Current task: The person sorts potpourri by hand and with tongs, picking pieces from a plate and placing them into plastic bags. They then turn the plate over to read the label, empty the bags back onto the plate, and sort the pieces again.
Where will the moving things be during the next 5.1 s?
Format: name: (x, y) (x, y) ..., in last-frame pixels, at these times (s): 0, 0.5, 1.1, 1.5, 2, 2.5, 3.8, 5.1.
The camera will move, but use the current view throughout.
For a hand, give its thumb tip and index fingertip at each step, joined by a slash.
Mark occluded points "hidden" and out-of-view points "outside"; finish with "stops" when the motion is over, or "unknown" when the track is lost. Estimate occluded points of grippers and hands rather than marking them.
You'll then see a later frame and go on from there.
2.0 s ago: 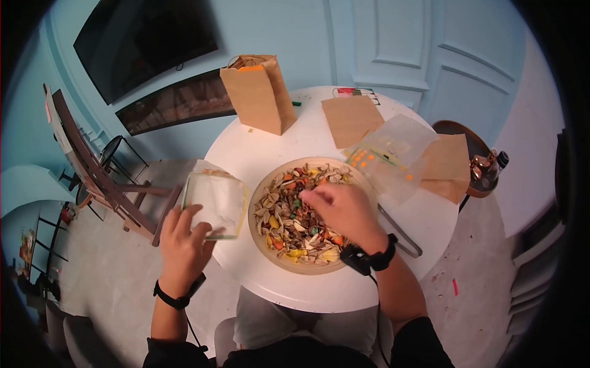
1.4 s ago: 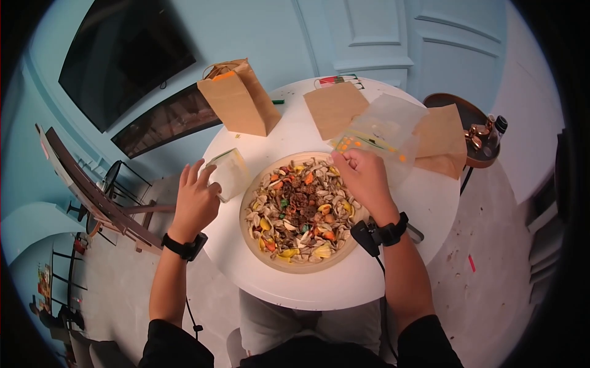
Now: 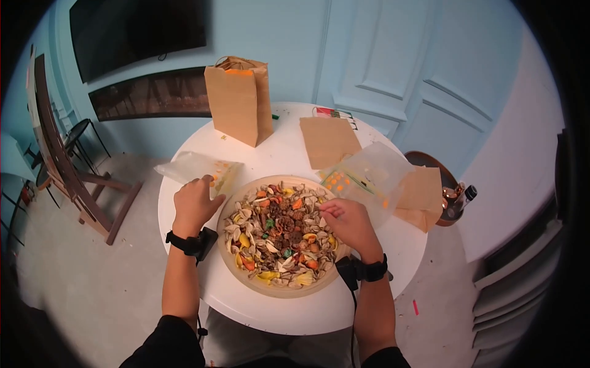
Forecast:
clear zip bag with yellow-green seal: (203, 170) (199, 171) (212, 151) (242, 151) (248, 162) (255, 172) (259, 172) (254, 169)
metal tongs: (388, 274) (388, 274) (388, 274) hidden hidden hidden hidden (366, 258)
left hand: (223, 198)/(211, 182) (218, 201)/(207, 171) (191, 153)/(194, 143) (217, 162)/(223, 153) (227, 177)/(230, 144) (242, 192)/(247, 158) (237, 185)/(241, 160) (233, 179)/(235, 159)
right hand: (325, 214)/(323, 208) (325, 211)/(323, 206) (331, 204)/(330, 200) (330, 202)/(331, 198) (323, 209)/(324, 202) (279, 194)/(277, 184) (330, 214)/(332, 214) (365, 273)/(378, 261)

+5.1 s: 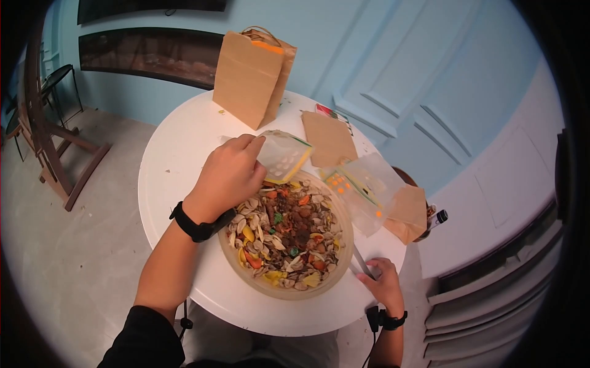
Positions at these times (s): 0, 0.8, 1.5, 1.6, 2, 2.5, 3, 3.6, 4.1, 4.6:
clear zip bag with yellow-green seal: (281, 156) (273, 148) (275, 145) (277, 146) (275, 146) (275, 149) (276, 152) (278, 150) (280, 152) (277, 143)
metal tongs: (362, 262) (393, 254) (312, 184) (315, 180) (346, 165) (338, 172) (369, 152) (360, 163) (370, 161) (383, 148)
left hand: (255, 164)/(259, 141) (250, 157)/(252, 135) (250, 155)/(251, 131) (251, 156)/(251, 132) (253, 156)/(254, 133) (254, 155)/(257, 131) (257, 159)/(259, 137) (255, 156)/(258, 133) (258, 158)/(260, 138) (253, 150)/(255, 129)
right hand: (358, 276)/(370, 265) (401, 267)/(411, 261) (308, 177)/(315, 162) (303, 179)/(309, 164) (305, 189)/(313, 174) (299, 187)/(303, 183) (338, 150)/(345, 145) (337, 168)/(341, 162) (347, 165)/(351, 158) (368, 144)/(368, 138)

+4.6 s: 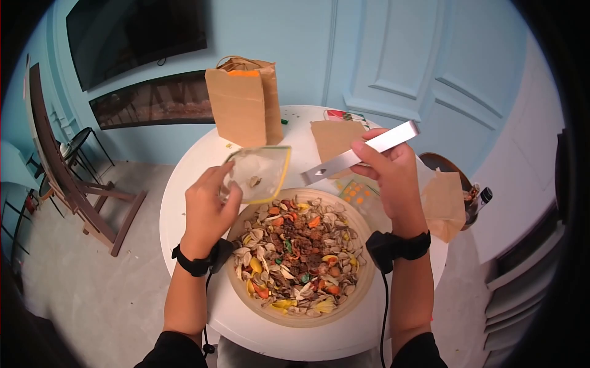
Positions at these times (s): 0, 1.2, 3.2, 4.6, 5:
clear zip bag with yellow-green seal: (258, 173) (270, 185) hidden (256, 173) (252, 175)
metal tongs: (360, 153) (361, 164) (342, 180) (304, 197) (256, 220)
left hand: (235, 187)/(234, 165) (245, 193)/(246, 174) unknown
right hand: (352, 149)/(355, 141) (354, 160)/(358, 151) (331, 186)/(339, 177) (292, 206)/(298, 186) (248, 236)/(251, 218)

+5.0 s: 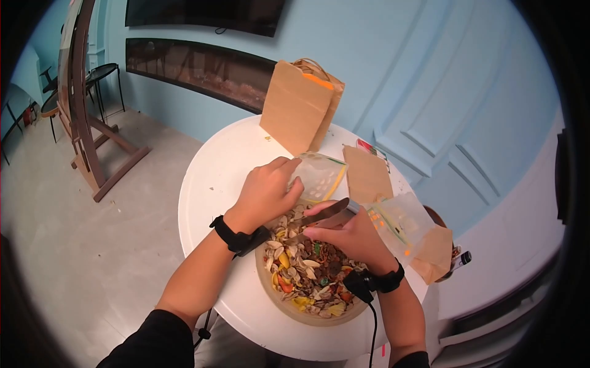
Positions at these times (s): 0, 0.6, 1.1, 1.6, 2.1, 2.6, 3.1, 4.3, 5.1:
metal tongs: (319, 219) (347, 227) (334, 228) (352, 228) (344, 226) (375, 213) (376, 204) (357, 244) (357, 243)
right hand: (309, 231)/(312, 216) (336, 235)/(339, 222) (321, 233)/(324, 221) (343, 233)/(350, 219) (339, 225)/(343, 218) (383, 207)/(388, 201) (375, 205)/(388, 194) (344, 246)/(351, 239) (351, 241)/(357, 236)

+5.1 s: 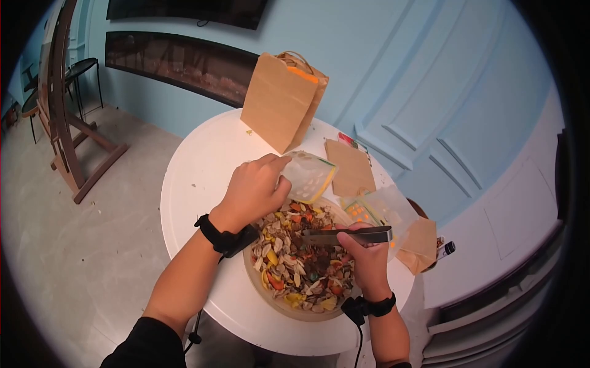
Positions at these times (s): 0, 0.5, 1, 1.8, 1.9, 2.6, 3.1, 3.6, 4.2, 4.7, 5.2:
metal tongs: (347, 236) (370, 229) (364, 220) (333, 244) (328, 245) (366, 220) (352, 220) (323, 234) (326, 231) (344, 230) (327, 240)
right hand: (341, 235)/(346, 230) (370, 225)/(378, 219) (359, 222)/(370, 209) (323, 251)/(331, 237) (317, 255)/(324, 240) (368, 219)/(377, 211) (352, 218)/(362, 205) (310, 233)/(317, 226) (319, 229)/(326, 221) (349, 223)/(355, 217) (319, 242)/(325, 231)

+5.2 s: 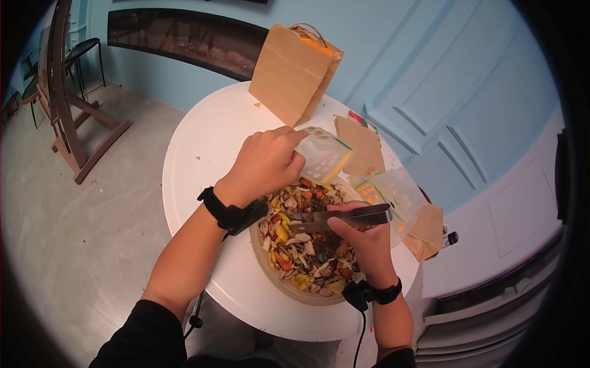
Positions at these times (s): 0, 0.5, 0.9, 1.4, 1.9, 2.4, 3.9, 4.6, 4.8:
metal tongs: (341, 219) (363, 213) (377, 168) (329, 189) (345, 198) (332, 196) (381, 189) (400, 243) (397, 254)
right hand: (333, 220)/(339, 209) (369, 209)/(376, 201) (386, 166)/(394, 157) (318, 188)/(327, 179) (344, 192)/(351, 186) (326, 191)/(333, 186) (394, 187)/(396, 181) (391, 249)/(398, 238) (386, 261)/(393, 249)

